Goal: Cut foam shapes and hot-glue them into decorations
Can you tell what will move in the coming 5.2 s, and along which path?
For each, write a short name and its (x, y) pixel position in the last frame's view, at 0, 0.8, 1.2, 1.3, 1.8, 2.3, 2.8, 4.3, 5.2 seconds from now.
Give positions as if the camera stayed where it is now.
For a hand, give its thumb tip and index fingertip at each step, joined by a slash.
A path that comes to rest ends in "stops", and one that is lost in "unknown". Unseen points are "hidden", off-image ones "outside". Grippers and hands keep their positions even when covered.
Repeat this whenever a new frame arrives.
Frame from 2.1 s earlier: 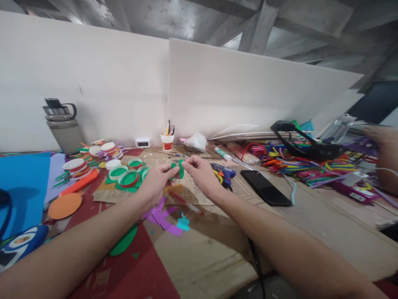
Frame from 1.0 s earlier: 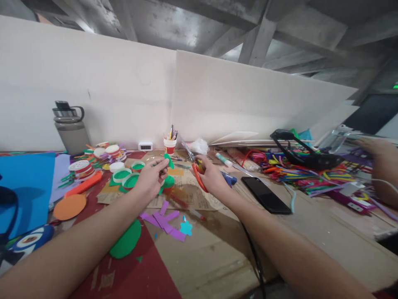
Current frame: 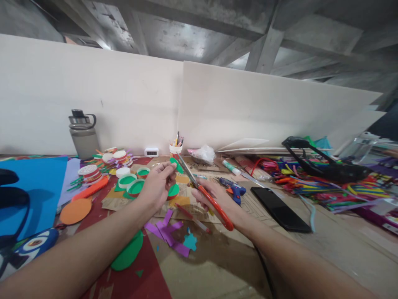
red and yellow scissors: (202, 190) (201, 192) (201, 192) (201, 192) (200, 192) (200, 192) (199, 192) (208, 180) (207, 180)
green foam strip: (177, 165) (177, 166) (177, 166) (177, 166) (178, 167) (178, 167) (178, 167) (188, 175) (194, 179)
left hand: (181, 164)/(173, 168) (181, 165)/(174, 169) (181, 165)/(173, 167) (181, 165)/(173, 168) (181, 165)/(175, 169) (181, 166)/(175, 169) (182, 165)/(174, 170) (191, 172)/(184, 177) (194, 172)/(192, 181)
right hand: (189, 192)/(196, 198) (188, 195)/(198, 200) (188, 193)/(194, 197) (189, 192)/(196, 198) (188, 194)/(197, 200) (188, 195)/(194, 199) (187, 197)/(197, 202) (196, 180)/(201, 181) (196, 183)/(201, 187)

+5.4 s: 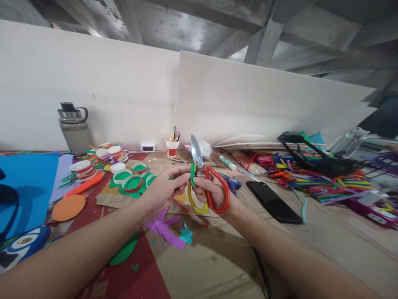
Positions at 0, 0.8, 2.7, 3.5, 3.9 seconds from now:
red and yellow scissors: (203, 175) (200, 178) (196, 186) stops
green foam strip: (193, 174) (174, 160) (173, 159) (176, 163) (176, 163)
left hand: (194, 174)/(195, 170) (178, 159)/(170, 164) (177, 158)/(169, 163) (179, 159)/(172, 165) (179, 159)/(171, 167)
right hand: (193, 177)/(199, 186) (189, 181)/(190, 173) (185, 189)/(187, 191) stops

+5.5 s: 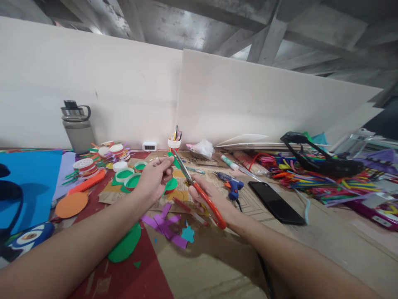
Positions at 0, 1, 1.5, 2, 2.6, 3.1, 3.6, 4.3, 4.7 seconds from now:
red and yellow scissors: hidden (197, 187) (197, 187) (198, 187) (199, 186) (205, 195) stops
green foam strip: (174, 160) (174, 160) (176, 161) (178, 163) (180, 166) (186, 175) (196, 174) (197, 175) (190, 180)
green foam strip: hidden hidden hidden hidden hidden hidden (180, 171) (183, 171) (187, 176)
left hand: (178, 158)/(171, 162) (178, 157)/(172, 164) (180, 158)/(172, 164) (181, 158)/(173, 167) (184, 162)/(176, 168) (191, 171)/(183, 176) (185, 178)/(188, 173) (185, 171)/(188, 173) (192, 177)/(190, 178)

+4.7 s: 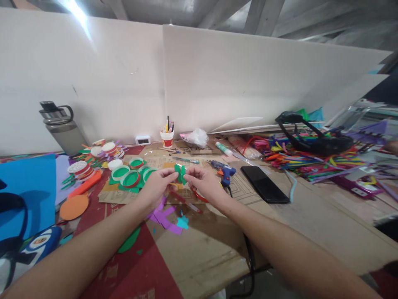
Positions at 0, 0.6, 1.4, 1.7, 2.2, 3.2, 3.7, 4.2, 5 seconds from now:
green foam strip: (183, 174) (183, 175) (157, 246) (153, 251) stops
purple foam strip: hidden hidden hidden hidden (160, 207) (177, 164) (155, 157) (161, 161) (166, 165)
purple foam strip: hidden hidden hidden hidden hidden (157, 216) (157, 216) (153, 219) (164, 195)
left hand: (183, 174)/(182, 174) (187, 177)/(185, 177) (154, 139)/(153, 141) (147, 137)/(148, 139) (152, 142)/(151, 146) (179, 168)/(177, 171) (157, 156)/(151, 158) (163, 158)/(161, 161) (166, 162)/(164, 163)
right hand: (184, 176)/(187, 177) (183, 177)/(186, 179) (161, 244)/(158, 249) (150, 243)/(150, 245) (162, 194)/(159, 197) (175, 169)/(182, 169) (164, 223)/(157, 215) (165, 216)/(164, 215) (170, 185)/(171, 185)

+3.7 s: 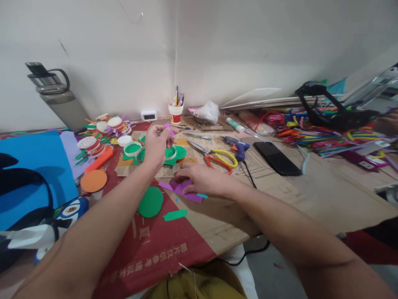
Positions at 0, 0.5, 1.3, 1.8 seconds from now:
purple foam strip: (169, 130) (176, 133) (181, 138) (189, 142)
purple foam strip: (183, 186) (183, 187) (191, 164) (197, 146)
left hand: (172, 129)/(166, 130) (180, 130)/(176, 134) (183, 134)/(179, 136) (193, 139)/(189, 141)
right hand: (184, 192)/(176, 186) (184, 186)/(183, 185) (188, 158)/(189, 158) (197, 140)/(198, 141)

